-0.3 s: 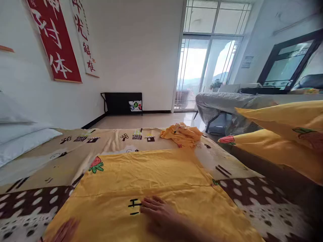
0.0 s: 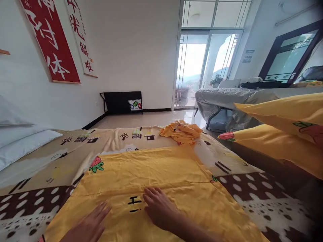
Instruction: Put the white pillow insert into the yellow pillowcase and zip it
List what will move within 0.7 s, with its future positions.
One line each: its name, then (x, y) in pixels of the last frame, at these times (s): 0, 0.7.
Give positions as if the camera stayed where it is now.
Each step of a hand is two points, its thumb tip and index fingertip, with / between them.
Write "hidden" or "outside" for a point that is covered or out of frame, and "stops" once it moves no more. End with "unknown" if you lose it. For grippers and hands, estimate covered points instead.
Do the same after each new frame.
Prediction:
left hand: (103, 223)/(109, 205) (152, 191)/(152, 169)

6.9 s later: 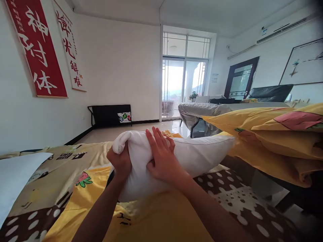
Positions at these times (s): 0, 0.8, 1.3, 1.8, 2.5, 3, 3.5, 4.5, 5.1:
white pillow insert: (169, 160) (151, 158) (151, 157) (154, 157) (149, 157) (154, 157) (153, 156) (164, 153) (164, 148)
left hand: (125, 138)/(125, 146) (114, 172)/(110, 166) unknown
right hand: (154, 161)/(147, 131) (125, 158)/(117, 154) (124, 189)/(116, 179) (122, 181)/(121, 170) (124, 142)/(126, 138) (122, 189)/(118, 169) (126, 193)/(121, 170) (127, 174)/(125, 171) (124, 191)/(116, 183)

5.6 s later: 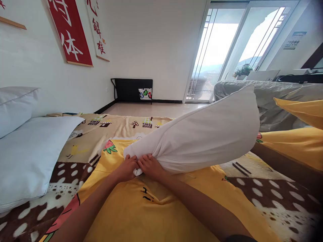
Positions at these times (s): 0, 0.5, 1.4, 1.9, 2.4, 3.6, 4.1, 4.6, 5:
white pillow insert: (199, 138) (202, 139) (210, 144) (191, 151) (176, 147) (196, 157) (225, 172) (221, 170) (215, 164)
yellow pillowcase with carrot print: (159, 196) (159, 196) (159, 196) (159, 196) (159, 196) (159, 196) (159, 196) (138, 169) (135, 164)
left hand: (136, 172)/(136, 174) (131, 177)/(138, 166) (169, 149)/(163, 139) (151, 156)/(150, 155) (141, 161)/(139, 156) (144, 173)/(138, 149) unknown
right hand: (140, 165)/(140, 164) (143, 157)/(143, 158) (180, 145)/(172, 141) (173, 178)/(161, 144) (161, 160)/(146, 141) unknown

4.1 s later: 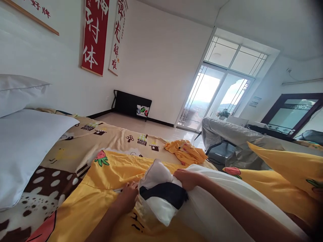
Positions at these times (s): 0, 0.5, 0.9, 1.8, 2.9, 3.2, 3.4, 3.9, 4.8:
white pillow insert: (217, 202) (213, 199) (208, 192) (180, 176) (219, 207) (218, 217) (217, 229) (209, 213) (208, 210)
yellow pillowcase with carrot print: (129, 198) (130, 189) (128, 181) (116, 175) (118, 200) (117, 219) (111, 232) (133, 233) (118, 202)
right hand: (181, 190)/(176, 188) (175, 196)/(162, 182) (172, 186)/(167, 185) (157, 188)/(159, 183) (161, 178)/(157, 172) unknown

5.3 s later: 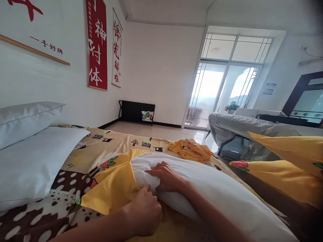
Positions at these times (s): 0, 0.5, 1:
white pillow insert: (207, 192) (203, 199) (206, 200)
yellow pillowcase with carrot print: (121, 192) (122, 205) (124, 215)
left hand: (156, 214)/(153, 212) (130, 192)/(127, 193) (137, 209)/(129, 205)
right hand: (156, 187)/(145, 173) (158, 210)/(147, 197) (154, 193)/(147, 190)

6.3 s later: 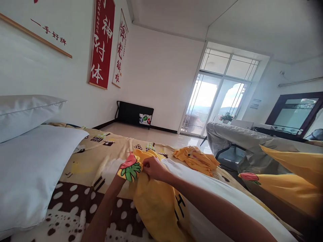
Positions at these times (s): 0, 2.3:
white pillow insert: (212, 198) (216, 204)
right hand: (143, 170)/(143, 172) (136, 169)/(141, 171)

